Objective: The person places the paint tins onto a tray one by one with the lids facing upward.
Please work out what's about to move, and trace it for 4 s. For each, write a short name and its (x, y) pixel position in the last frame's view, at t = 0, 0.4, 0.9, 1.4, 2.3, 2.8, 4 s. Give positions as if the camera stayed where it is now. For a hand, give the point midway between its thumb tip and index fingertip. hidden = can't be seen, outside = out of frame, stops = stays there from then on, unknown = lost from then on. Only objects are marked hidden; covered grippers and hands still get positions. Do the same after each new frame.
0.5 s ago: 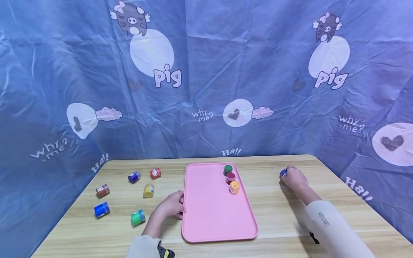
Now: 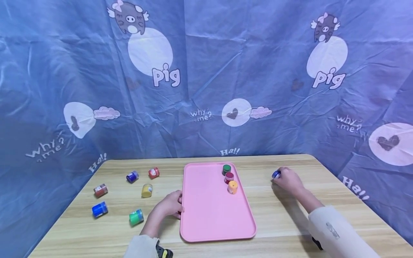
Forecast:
dark blue paint tin: (276, 175) (270, 176) (262, 181) (251, 186) (240, 195) (238, 199) (236, 198)
right hand: (282, 178) (275, 180) (266, 183) (253, 189) (244, 200) (242, 203) (247, 195)

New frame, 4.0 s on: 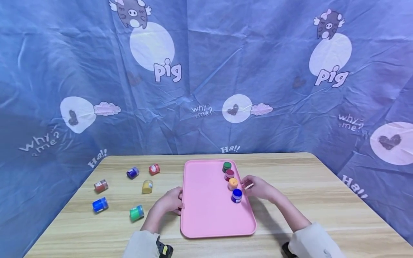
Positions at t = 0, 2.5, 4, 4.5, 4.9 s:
light green paint tin: (136, 213) (139, 210) (190, 172) (203, 168) (209, 169)
left hand: (188, 204) (143, 215) (195, 174) (209, 171) (215, 173)
right hand: (247, 192) (251, 199) stops

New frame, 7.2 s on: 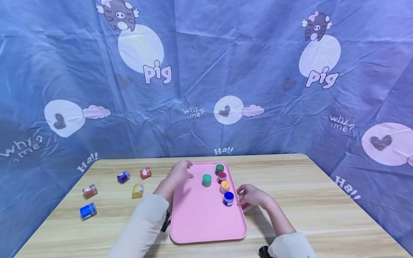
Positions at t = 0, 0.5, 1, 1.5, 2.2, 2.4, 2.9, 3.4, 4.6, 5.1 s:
yellow paint tin: (137, 191) (137, 191) (137, 191) (137, 192) (139, 192) (142, 190) (157, 182) (173, 183) (201, 184) (206, 188)
left hand: (196, 173) (166, 174) (144, 182) (140, 191) (140, 191) (144, 189) (159, 183) (175, 183) (206, 186) (210, 190)

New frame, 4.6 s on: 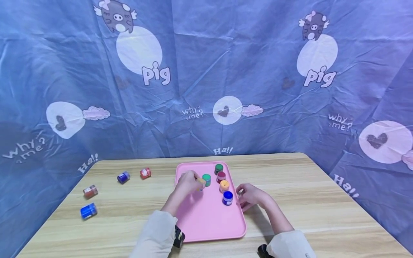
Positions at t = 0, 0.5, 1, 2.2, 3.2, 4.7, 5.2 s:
yellow paint tin: (200, 184) (205, 187) (207, 191) stops
left hand: (205, 186) (209, 189) (210, 194) (179, 182) (124, 198) unknown

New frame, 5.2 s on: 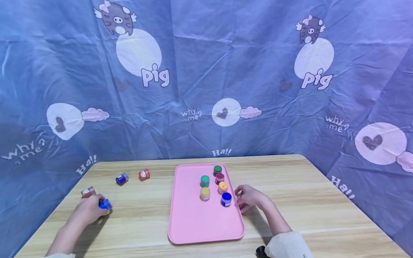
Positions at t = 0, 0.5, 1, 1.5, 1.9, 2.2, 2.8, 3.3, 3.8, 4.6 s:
bright blue paint tin: hidden hidden (144, 193) (162, 192) (175, 195) (183, 195) (201, 196) (207, 202) (208, 209) (208, 211)

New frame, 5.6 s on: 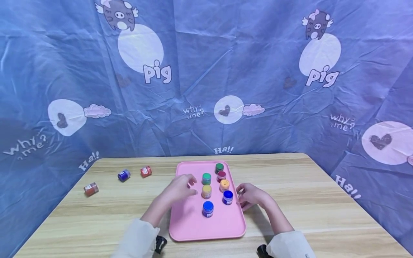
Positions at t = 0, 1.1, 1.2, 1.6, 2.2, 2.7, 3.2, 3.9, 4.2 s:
red paint tin: (146, 171) (146, 171) (146, 171) (147, 170) (149, 170) (152, 169) (157, 170) (164, 170) (169, 171)
left hand: (200, 190) (149, 165) (149, 166) (148, 173) (148, 174) (154, 172) (159, 173) (167, 174) (173, 175)

